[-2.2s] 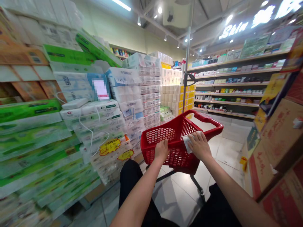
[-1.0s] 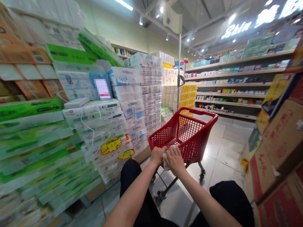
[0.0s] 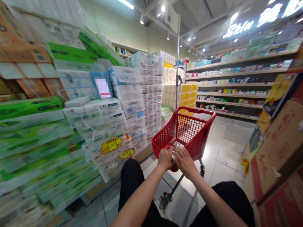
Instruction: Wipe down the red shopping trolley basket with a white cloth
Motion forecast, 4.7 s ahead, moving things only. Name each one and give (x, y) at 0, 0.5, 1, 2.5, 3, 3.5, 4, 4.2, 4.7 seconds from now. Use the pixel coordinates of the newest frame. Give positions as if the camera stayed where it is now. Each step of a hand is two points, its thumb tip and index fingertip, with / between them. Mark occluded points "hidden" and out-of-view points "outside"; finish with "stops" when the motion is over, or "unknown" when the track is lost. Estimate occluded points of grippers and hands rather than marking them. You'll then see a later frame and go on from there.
red shopping trolley: (182, 139) (182, 139) (178, 138) (175, 137) stops
white cloth: (177, 154) (188, 152) (179, 154) (181, 157) (189, 155) (191, 155) (190, 153) (185, 153) (193, 153)
left hand: (173, 159)/(174, 150) (177, 165)/(178, 154) (172, 160)/(172, 150) (174, 163)/(175, 148) (179, 165)/(178, 149) (179, 165)/(180, 150) (180, 165)/(179, 149) (177, 164)/(178, 149) (171, 158)/(171, 148)
right hand: (174, 159)/(172, 154) (188, 153)/(185, 149) (173, 165)/(174, 152) (184, 160)/(179, 151) (185, 162)/(185, 152) (194, 163)/(190, 153) (184, 165)/(187, 153) (178, 167)/(180, 156) (194, 160)/(194, 148)

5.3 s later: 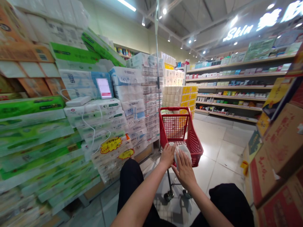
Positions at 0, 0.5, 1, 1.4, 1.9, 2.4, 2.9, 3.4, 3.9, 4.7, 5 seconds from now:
white cloth: (182, 153) (195, 155) (182, 152) (185, 159) (188, 160) (175, 153) (172, 155) (176, 154) (181, 157) (175, 150) (175, 146)
left hand: (175, 156)/(177, 144) (180, 160)/(178, 143) (181, 161)/(180, 145) (183, 161)/(184, 154) (187, 161)/(191, 154) (175, 159)/(179, 156) (189, 157)/(188, 155) (179, 158)/(179, 153) (188, 164)/(184, 159) (175, 150)/(177, 146) (178, 148)/(178, 144)
right hand: (174, 166)/(177, 153) (193, 163)/(195, 151) (176, 163)/(177, 151) (192, 155)/(191, 154) (191, 156)/(189, 153) (195, 154)/(191, 152) (193, 153)/(192, 153) (194, 154)/(191, 153) (200, 157)/(198, 157) (194, 154)/(193, 157) unknown

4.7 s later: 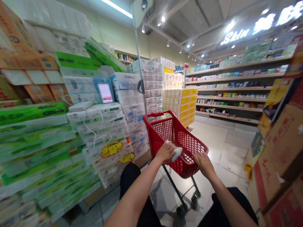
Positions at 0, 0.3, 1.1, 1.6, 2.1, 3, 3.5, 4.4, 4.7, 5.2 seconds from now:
white cloth: (176, 153) (175, 149) (179, 154) (177, 154) (188, 162) (173, 149) (185, 156) (182, 155) (173, 148) (175, 153)
left hand: (176, 153)/(178, 149) (178, 151)/(179, 147) (180, 156)/(182, 151) (184, 158)/(184, 152) (188, 165)/(190, 159) (178, 151)/(178, 147) (184, 157)/(188, 152) (192, 162)/(193, 154) (173, 151)/(177, 145) (184, 160)/(185, 152)

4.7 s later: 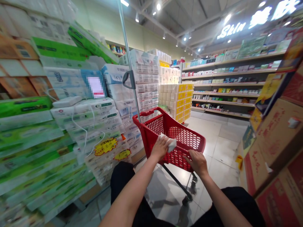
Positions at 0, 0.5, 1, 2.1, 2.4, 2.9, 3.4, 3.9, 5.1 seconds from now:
red shopping trolley: (169, 139) (168, 138) (171, 138) (168, 137) (168, 136) (169, 139) (169, 140) (174, 141) (180, 142)
white cloth: (169, 144) (171, 149) (165, 140) (166, 145) (171, 156) (169, 146) (170, 147) (156, 134) (166, 134)
left hand: (169, 147)/(173, 141) (180, 155)/(181, 148) (164, 144)/(167, 138) (175, 151)/(177, 147) (184, 165)/(185, 157) (172, 149)/(172, 146) (176, 149)/(178, 144) (160, 137)/(162, 133) (165, 141)/(171, 135)
right hand: (186, 156)/(188, 154) (183, 156)/(183, 153) (181, 157)/(182, 152) (182, 159)/(186, 156) (184, 160)/(184, 159) (189, 164)/(194, 162) (180, 153)/(181, 149) (189, 152)/(191, 150) (183, 149)/(185, 144)

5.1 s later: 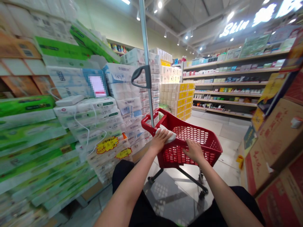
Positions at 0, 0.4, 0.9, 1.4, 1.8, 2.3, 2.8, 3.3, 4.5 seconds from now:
red shopping trolley: (180, 141) (181, 141) (180, 142) (182, 142) (184, 142) (188, 141) (189, 141) (191, 140) (193, 137)
white cloth: (167, 134) (160, 135) (177, 140) (162, 132) (153, 125) (160, 131) (164, 124) (169, 118) (184, 102)
left hand: (165, 140)/(172, 134) (171, 139)/(171, 134) (175, 143)/(180, 138) (155, 139)/(165, 134) (147, 132)/(151, 128) (160, 121)/(159, 119) (166, 127)/(163, 120) (169, 138)/(164, 120) (183, 141)/(177, 126)
right hand: (184, 148)/(186, 143) (184, 149)/(185, 142) (186, 149)/(185, 142) (188, 147)/(186, 141) (190, 148)/(188, 142) (191, 147)/(192, 142) (165, 132)/(169, 121) (169, 114)/(175, 108) (187, 98)/(192, 94)

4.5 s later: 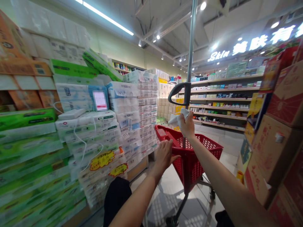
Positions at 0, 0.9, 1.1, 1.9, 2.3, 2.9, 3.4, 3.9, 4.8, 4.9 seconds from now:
red shopping trolley: (189, 151) (175, 149) (171, 148) (178, 147) stops
white cloth: (179, 118) (183, 140) (185, 141) (179, 137) (194, 135) (186, 136) (180, 137) (195, 136) (185, 136) (179, 138)
left hand: (180, 155)/(174, 140) (177, 153)/(181, 143) (177, 150)/(183, 139) (171, 143)/(171, 134) (171, 143)/(170, 134) (172, 143)/(170, 133) (172, 143)/(170, 133) (173, 144)/(171, 134) (167, 144)/(167, 137) (169, 145)/(168, 136)
right hand: (182, 115)/(186, 111) (189, 141)/(188, 136) (188, 144)/(187, 137) (172, 139)/(170, 133) (196, 137)/(195, 134) (186, 138)/(184, 134) (172, 141)/(170, 134) (197, 138)/(196, 134) (182, 141)/(180, 134) (173, 143)/(171, 136)

